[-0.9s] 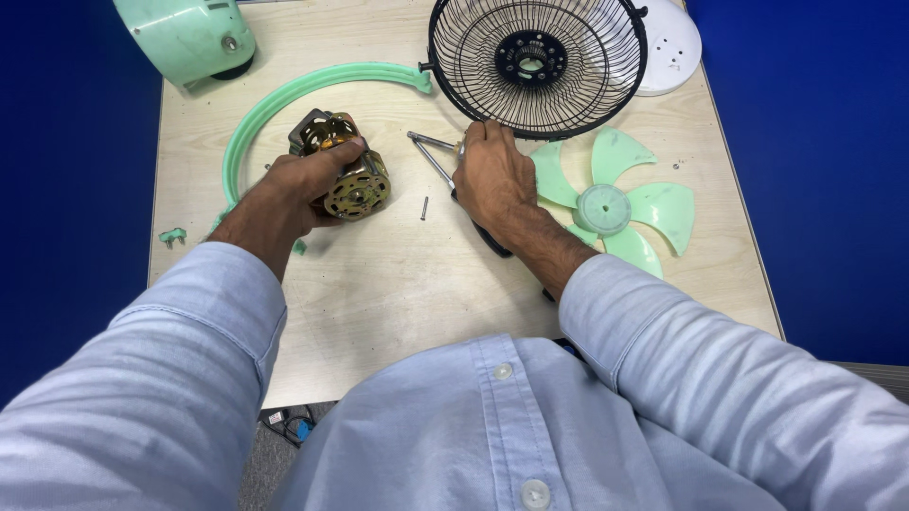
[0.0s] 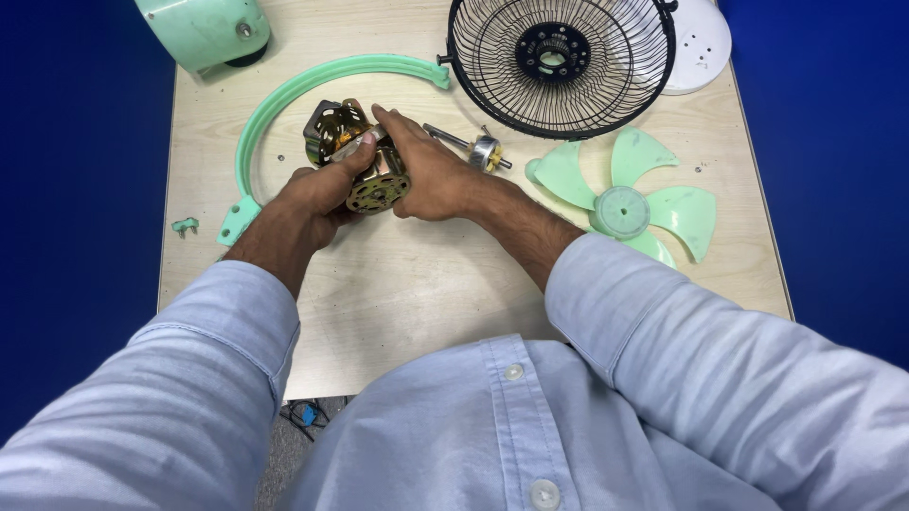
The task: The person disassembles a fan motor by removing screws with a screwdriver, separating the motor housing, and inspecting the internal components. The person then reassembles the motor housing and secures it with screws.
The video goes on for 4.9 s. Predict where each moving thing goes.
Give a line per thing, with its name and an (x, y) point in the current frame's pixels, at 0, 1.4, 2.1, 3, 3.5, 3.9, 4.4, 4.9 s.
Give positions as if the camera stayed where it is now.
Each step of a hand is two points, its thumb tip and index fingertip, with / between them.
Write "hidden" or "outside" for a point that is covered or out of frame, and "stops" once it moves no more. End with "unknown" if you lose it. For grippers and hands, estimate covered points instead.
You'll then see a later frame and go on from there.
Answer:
motor stator with copper coils in brass housing: (372, 176) (397, 187) (394, 189) (381, 194) (378, 193) (388, 210) stops
rotor with steel shaft: (484, 152) (480, 150) (419, 137) (381, 186) (379, 188) stops
brass motor end cover: (332, 129) (332, 129) (332, 129) (332, 129) (332, 129) (311, 120) (317, 82) (375, 102)
left hand: (370, 138)/(371, 166) (411, 242)/(369, 174) (411, 232)/(367, 175) (413, 231)/(367, 177) (396, 233)/(353, 151) (348, 178)/(311, 146) (297, 75)/(307, 84) (329, 106)/(355, 98)
right hand: (398, 212)/(378, 105) (480, 163)/(477, 134) (403, 140)/(414, 103) (376, 180)/(379, 169) (374, 179)/(380, 174) (373, 181)/(376, 171) (383, 144)/(400, 114) (405, 87)/(409, 74)

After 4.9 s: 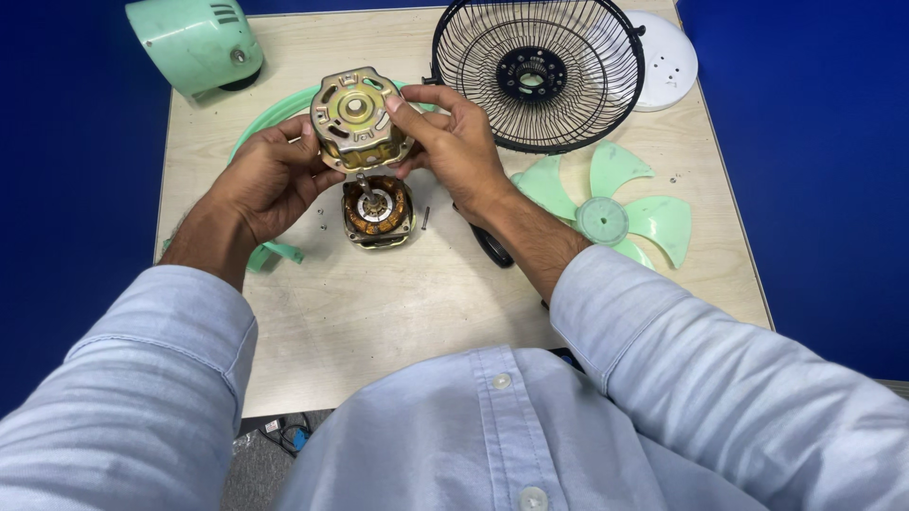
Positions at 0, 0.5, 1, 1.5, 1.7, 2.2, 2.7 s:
brass motor end cover: (359, 119) (366, 169) (367, 184) (364, 184) (365, 192) (371, 199) (375, 197)
left hand: (320, 123)/(346, 115) (331, 156)/(337, 142) (341, 176)/(341, 149) (341, 175)/(347, 157) (346, 185)/(345, 168) (356, 196)/(349, 178) (351, 176)/(356, 181)
right hand: (394, 104)/(398, 93) (392, 159)/(401, 144) (391, 175)/(391, 140) (389, 178)/(392, 147) (391, 187)/(394, 157) (396, 195)/(406, 176) (398, 202)/(409, 173)

